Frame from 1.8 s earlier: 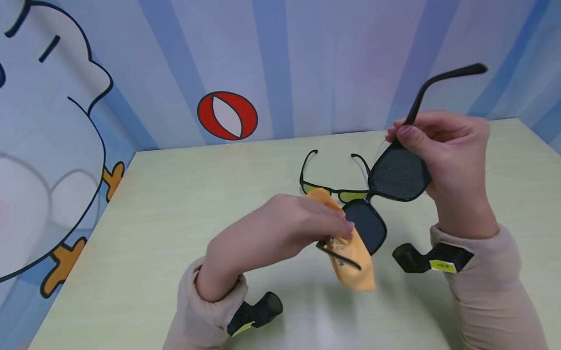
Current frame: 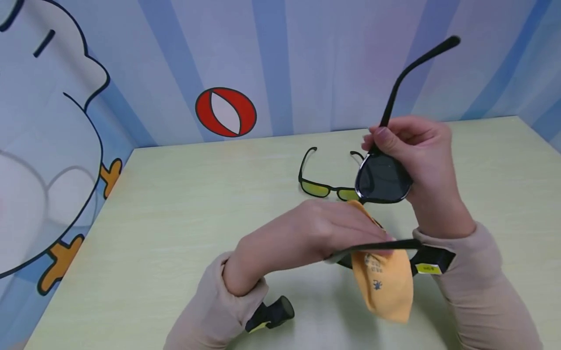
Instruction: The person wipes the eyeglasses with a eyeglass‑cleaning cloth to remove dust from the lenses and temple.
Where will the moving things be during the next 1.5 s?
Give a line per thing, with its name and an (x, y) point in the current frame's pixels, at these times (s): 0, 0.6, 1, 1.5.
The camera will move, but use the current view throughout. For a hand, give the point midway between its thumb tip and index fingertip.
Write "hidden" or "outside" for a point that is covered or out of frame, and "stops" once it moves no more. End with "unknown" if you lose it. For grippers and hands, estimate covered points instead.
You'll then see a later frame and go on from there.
black sunglasses: (362, 202) (372, 181) (370, 179) hidden
orange cleaning cloth: (380, 272) (336, 246) (336, 237) hidden
left hand: (369, 241) (329, 212) (320, 202) unknown
right hand: (365, 134) (395, 117) (397, 118) unknown

